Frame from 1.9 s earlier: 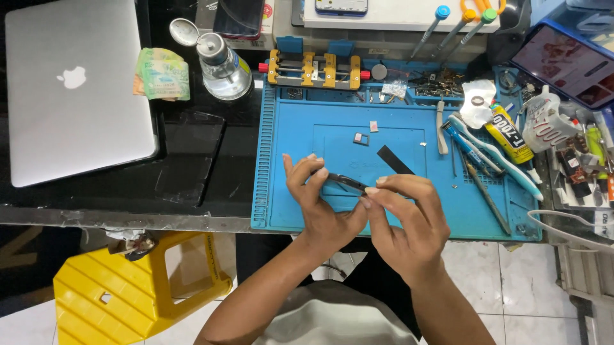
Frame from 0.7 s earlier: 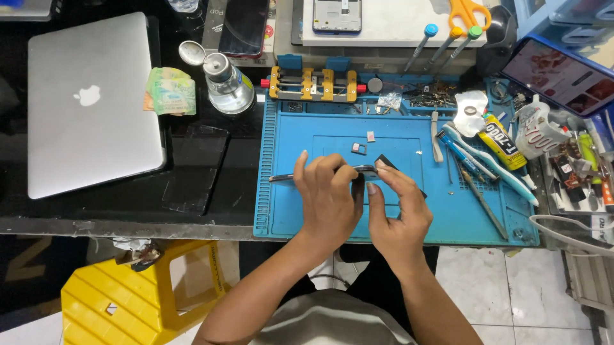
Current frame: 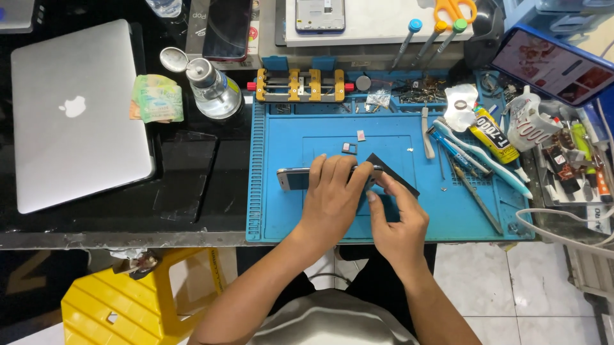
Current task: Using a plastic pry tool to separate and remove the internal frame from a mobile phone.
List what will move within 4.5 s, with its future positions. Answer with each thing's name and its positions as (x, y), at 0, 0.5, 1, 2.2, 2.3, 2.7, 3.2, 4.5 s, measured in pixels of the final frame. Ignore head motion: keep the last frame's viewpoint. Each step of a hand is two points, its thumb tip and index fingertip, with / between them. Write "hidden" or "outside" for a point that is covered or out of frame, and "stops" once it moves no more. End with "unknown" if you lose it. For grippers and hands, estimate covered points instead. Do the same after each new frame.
phone body with silver internal frame and battery: (328, 173) (331, 177) (331, 179) (359, 158) (359, 157) (365, 156) (313, 154) (341, 147)
gold phone screen panel: (324, 180) (329, 181) (329, 183) (349, 186) (349, 185) (353, 183) (312, 155) (328, 175)
black patterned plastic pry strip: (393, 175) (393, 175) (393, 175) (393, 175) (393, 175) (393, 175) (387, 174) (374, 183)
left hand: (359, 174)/(368, 170) (358, 189)/(370, 176) (366, 190)/(372, 176) (351, 177)/(332, 164) (360, 183)/(335, 163) (356, 171)/(346, 155) (296, 127)/(287, 115) (324, 155)/(324, 144)
right hand: (370, 192)/(383, 172) (371, 192)/(385, 179) (383, 190)/(385, 186) (379, 178)/(393, 173) (379, 178)/(393, 173) (382, 176)/(396, 160) (390, 185)/(402, 177) (357, 172)/(373, 157)

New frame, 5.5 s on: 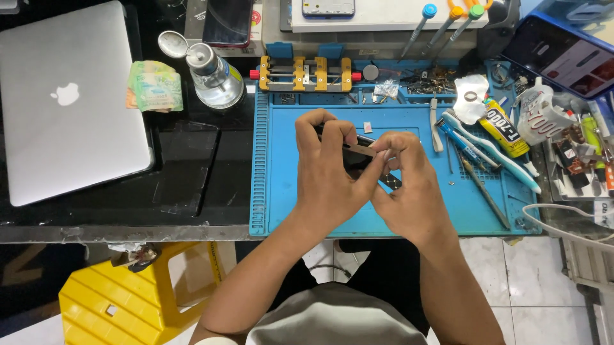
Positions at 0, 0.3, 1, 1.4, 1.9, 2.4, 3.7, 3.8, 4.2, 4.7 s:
phone body with silver internal frame and battery: (357, 144) (357, 141) (337, 149) (324, 158) (324, 156) (324, 149) (334, 134) stops
gold phone screen panel: (353, 161) (351, 158) (330, 167) (318, 164) (318, 162) (316, 152) (322, 140) stops
black patterned plastic pry strip: (386, 176) (386, 176) (386, 176) (378, 171) (378, 176) (388, 172) (379, 134) (379, 134) (371, 134) (364, 137)
left hand: (382, 153)/(350, 141) (380, 151)/(347, 140) (354, 140)/(321, 137) (305, 128)/(283, 131) (282, 124)/(286, 127) (320, 114)/(288, 108) (332, 102)/(304, 95) (334, 102)/(306, 95) (338, 104)/(311, 96) (338, 105)/(311, 96)
right hand: (371, 168)/(378, 149) (368, 176)/(376, 149) (375, 175)/(394, 129) (381, 176)/(385, 170) (383, 185)/(389, 175) (386, 178)/(385, 169) (364, 150)/(378, 139) (365, 148)/(379, 137) (359, 147)/(365, 137) (353, 157)/(351, 142)

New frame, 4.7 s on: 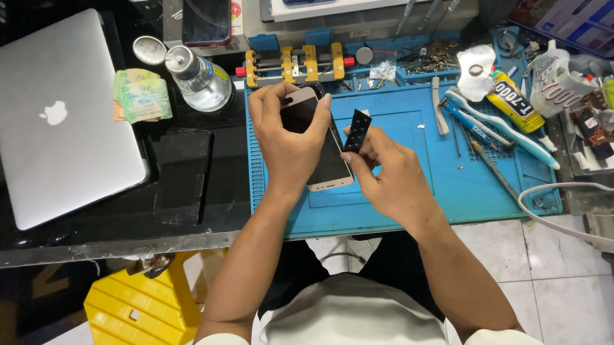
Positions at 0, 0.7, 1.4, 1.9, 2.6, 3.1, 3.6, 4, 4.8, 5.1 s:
phone body with silver internal frame and battery: (328, 131) (328, 133) (317, 144) (341, 154) (345, 168) (351, 170) (367, 181) (371, 182) stops
gold phone screen panel: (316, 139) (315, 141) (308, 152) (324, 166) (305, 170) (299, 174) (299, 183) (302, 184) (307, 187) (310, 192)
black patterned plastic pry strip: (357, 132) (359, 142) (399, 131) stops
left hand: (328, 98)/(298, 91) (327, 102)/(301, 96) (308, 114)/(288, 106) (348, 175)/(329, 145) (335, 198)/(307, 134) (329, 203)/(277, 127) (326, 223)/(293, 139) (328, 225)/(294, 143) (332, 228)/(300, 146) (335, 232)/(303, 149)
right hand: (351, 151)/(347, 136) (352, 158)/(347, 146) (397, 148)/(419, 121) (333, 207)/(331, 120) (341, 219)/(334, 129) (350, 219)/(347, 124) (365, 226)/(390, 132) (383, 219)/(402, 139) (385, 215)/(407, 140) (385, 217)/(407, 141)

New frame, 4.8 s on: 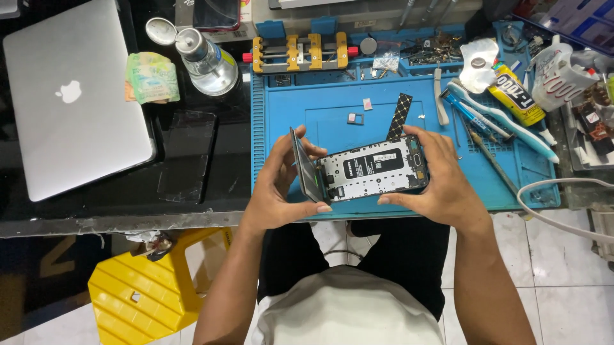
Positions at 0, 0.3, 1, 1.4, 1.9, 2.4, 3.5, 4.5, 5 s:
gold phone screen panel: (307, 168) (309, 173) (318, 177) (319, 175) (313, 177) (299, 181) (278, 182) stops
left hand: (329, 209)/(301, 128) (332, 214)/(304, 130) (340, 213)/(311, 131) (337, 206)/(318, 135) (336, 207)/(322, 140) (327, 206)/(315, 148) (313, 204)/(276, 128) (308, 203)/(254, 129) (312, 207)/(256, 129)
right hand: (383, 203)/(407, 128) (382, 204)/(407, 130) (381, 203)/(408, 134) (381, 204)/(410, 134) (387, 206)/(410, 135) (393, 202)/(421, 134) (400, 196)/(425, 139) (400, 233)/(392, 187) (354, 247)/(347, 195)

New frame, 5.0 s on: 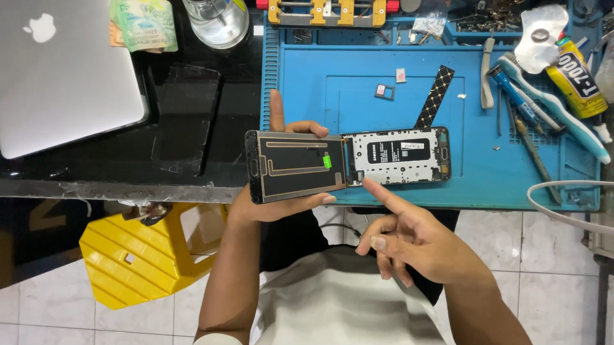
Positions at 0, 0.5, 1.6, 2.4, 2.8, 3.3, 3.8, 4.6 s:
phone body with silver internal frame and battery: (398, 157) (398, 157) (398, 157) (398, 157) (398, 157) (398, 157) (392, 157) (382, 144)
gold phone screen panel: (296, 167) (298, 167) (295, 166) (288, 155) (284, 133) (281, 124) (288, 134) (296, 130)
left hand: (331, 194)/(272, 95) (332, 193)/(273, 95) (330, 193)/(271, 96) (321, 181)/(266, 91) (292, 156)/(280, 119) (292, 137)/(278, 107) (288, 138)/(264, 89) (299, 135)/(261, 95)
right hand: (373, 241)/(367, 180) (364, 243)/(365, 178) (395, 231)/(367, 180) (401, 224)/(370, 179) (415, 222)/(388, 181) (415, 200)/(439, 133) (403, 190)/(420, 126) (368, 181)/(426, 128)

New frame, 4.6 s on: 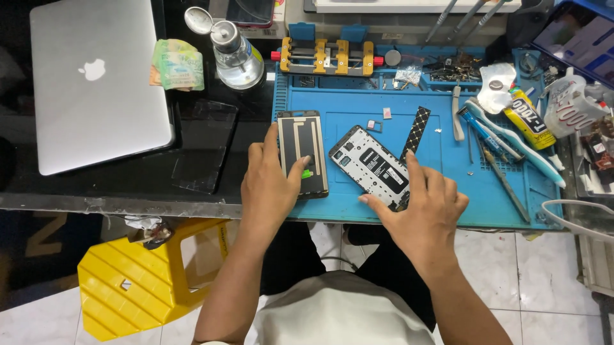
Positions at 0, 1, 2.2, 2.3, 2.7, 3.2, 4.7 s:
phone body with silver internal frame and battery: (374, 168) (363, 165) (355, 162) (355, 162) (355, 162) (355, 162) (357, 143)
small SIM tray: (374, 126) (374, 126) (374, 126) (374, 126) (382, 119) stops
left hand: (305, 158)/(273, 126) (322, 188)/(292, 149) (348, 219)/(348, 186) (349, 216)/(348, 186) (351, 207)/(345, 185) (352, 207)/(347, 184) (356, 193)/(347, 170)
right hand: (363, 200)/(411, 155) (355, 216)/(394, 167) (371, 206)/(380, 169) (389, 170)/(389, 149) (387, 123)/(380, 110) (525, 56)/(543, 30) (403, 130)/(389, 115)

